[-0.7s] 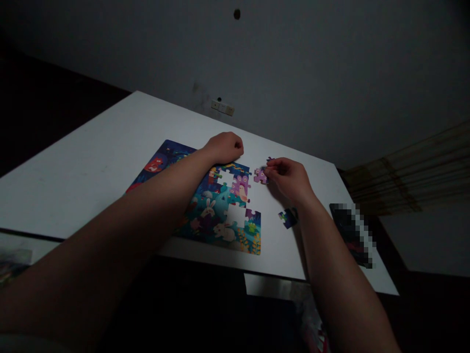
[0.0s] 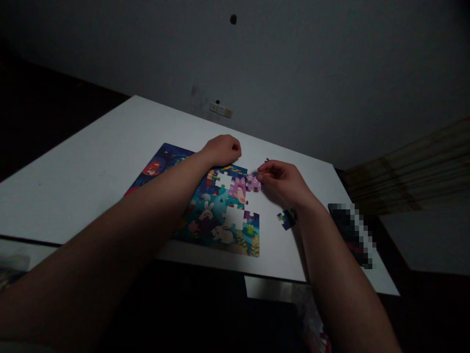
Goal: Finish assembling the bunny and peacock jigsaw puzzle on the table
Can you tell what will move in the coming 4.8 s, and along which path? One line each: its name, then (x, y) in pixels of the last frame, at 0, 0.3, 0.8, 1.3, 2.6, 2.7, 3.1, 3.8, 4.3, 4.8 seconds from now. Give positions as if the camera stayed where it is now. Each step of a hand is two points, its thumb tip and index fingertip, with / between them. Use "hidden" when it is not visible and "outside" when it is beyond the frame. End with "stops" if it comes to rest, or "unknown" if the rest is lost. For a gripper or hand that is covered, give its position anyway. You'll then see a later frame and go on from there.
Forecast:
purple edge puzzle piece: (267, 161) (267, 161) (267, 161) (272, 164) (269, 166) (269, 166) (261, 188) (259, 198) (254, 203) (252, 206)
right hand: (254, 177)/(257, 173) (254, 184)/(253, 179) (252, 185)/(250, 182) (274, 167)/(269, 168) (268, 171)/(271, 166) (266, 169)/(273, 166) (258, 193)/(254, 184) (263, 199)/(267, 190) (260, 207)/(266, 201) (255, 205)/(262, 203)

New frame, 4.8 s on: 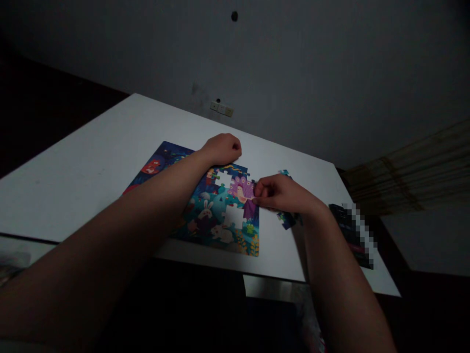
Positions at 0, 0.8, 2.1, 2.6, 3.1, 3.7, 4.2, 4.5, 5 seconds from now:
teal and blue puzzle piece: (284, 174) hidden (283, 178) (284, 178) (275, 177) (246, 178) (238, 180) (227, 179) (224, 180)

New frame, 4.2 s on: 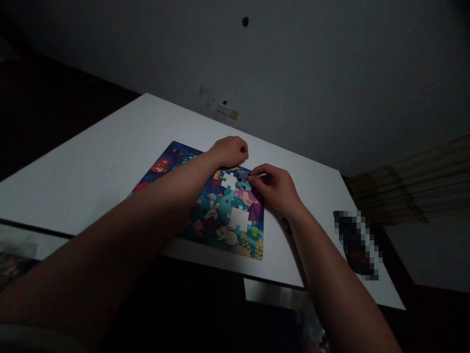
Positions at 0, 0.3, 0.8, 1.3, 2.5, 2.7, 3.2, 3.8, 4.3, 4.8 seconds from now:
teal and blue puzzle piece: (243, 182) (232, 181) (230, 181) stops
right hand: (244, 179)/(247, 178) (234, 183)/(237, 178) (238, 185)/(229, 180) (239, 183)/(232, 176) (238, 183)/(230, 179) (237, 186)/(228, 181) (234, 190)/(225, 184) (311, 204)/(307, 190) (290, 227)/(289, 220) (286, 226)/(283, 214)

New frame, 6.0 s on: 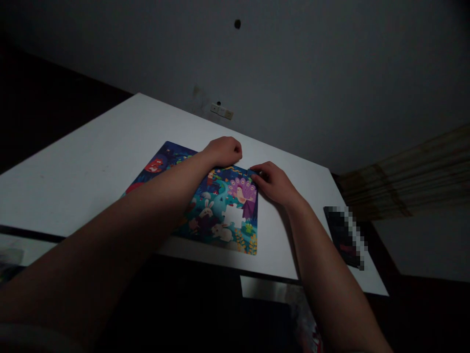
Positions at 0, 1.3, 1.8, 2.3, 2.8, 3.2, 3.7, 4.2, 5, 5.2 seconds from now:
teal puzzle piece: (297, 215) (297, 215) (297, 215) (296, 215) (275, 223) (231, 210) (234, 208) (239, 206) (233, 209) (234, 208)
right hand: (251, 176)/(248, 172) (250, 178)/(248, 174) (298, 183)/(290, 176) (291, 220)/(289, 201) (275, 229)/(266, 215) (226, 217)/(230, 210) (230, 219)/(226, 206) (233, 215)/(224, 195) (234, 219)/(218, 193) (232, 217)/(222, 193)

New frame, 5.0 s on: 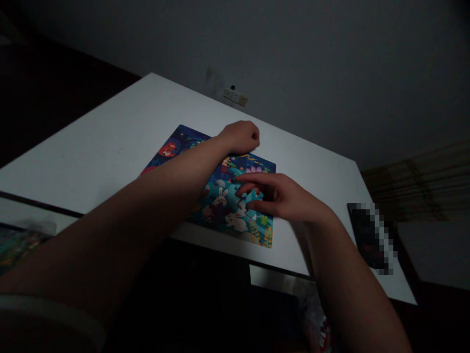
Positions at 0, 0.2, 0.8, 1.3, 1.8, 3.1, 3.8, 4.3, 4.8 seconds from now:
teal puzzle piece: (248, 198) (250, 197) (250, 200) (249, 200) (249, 205) (260, 200) stops
left hand: (254, 144)/(257, 144) (254, 145)/(257, 144) (254, 145)/(257, 145) (254, 145)/(257, 144) (253, 144)/(256, 145) (253, 144)/(256, 145) (337, 197)/(330, 195) (241, 153)/(246, 135) (218, 168)/(216, 147)
right hand: (248, 208)/(233, 181) (246, 206)/(237, 181) (245, 208)/(240, 198) (243, 207)/(238, 193) (249, 194)/(245, 183) (244, 187)/(244, 176) unknown

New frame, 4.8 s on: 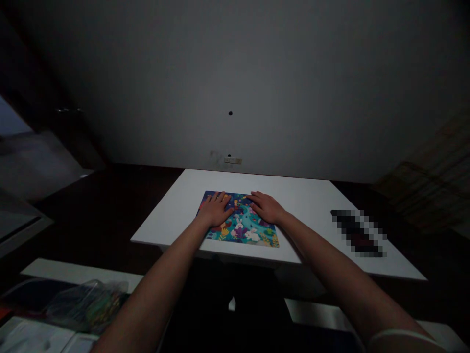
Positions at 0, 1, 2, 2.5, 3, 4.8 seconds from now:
yellow cardboard puzzle box: hidden hidden outside outside outside (180, 203)
left hand: (234, 209)/(230, 197) (245, 215)/(242, 200) (246, 213)/(245, 202) (246, 214)/(246, 202) (245, 213)/(245, 203) (165, 204)/(166, 197)
right hand: (251, 204)/(247, 196) (250, 217)/(247, 211) outside outside outside (191, 201)/(193, 201)

